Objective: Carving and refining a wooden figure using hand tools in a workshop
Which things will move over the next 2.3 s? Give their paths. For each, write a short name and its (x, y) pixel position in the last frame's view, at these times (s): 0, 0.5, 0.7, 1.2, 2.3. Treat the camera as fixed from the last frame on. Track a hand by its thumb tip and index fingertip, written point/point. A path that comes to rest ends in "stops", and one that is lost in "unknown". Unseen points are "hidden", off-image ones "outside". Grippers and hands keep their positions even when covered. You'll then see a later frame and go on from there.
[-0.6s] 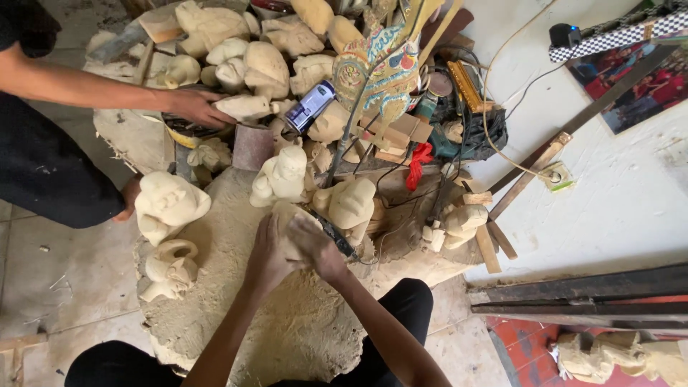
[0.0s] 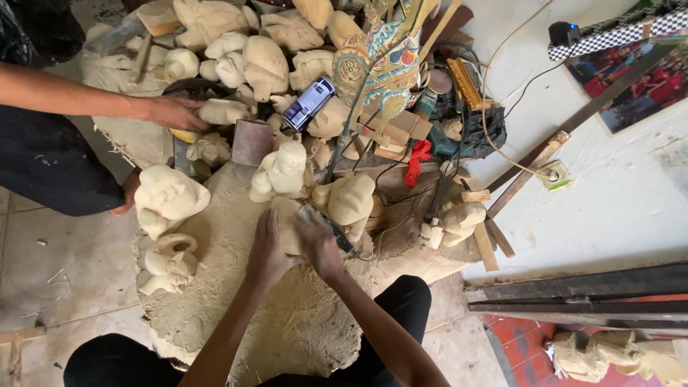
small folded piece of sandpaper: (304, 214) (310, 214) (311, 214) (305, 211) (291, 224)
left hand: (305, 264)/(277, 211) (299, 255)/(269, 205) (301, 245)/(265, 198) (308, 260)/(272, 205) (297, 255)/(271, 201)
right hand: (294, 229)/(290, 217) (309, 230)/(298, 220) (311, 231)/(300, 220) (307, 227)/(295, 221) (286, 245)/(278, 237)

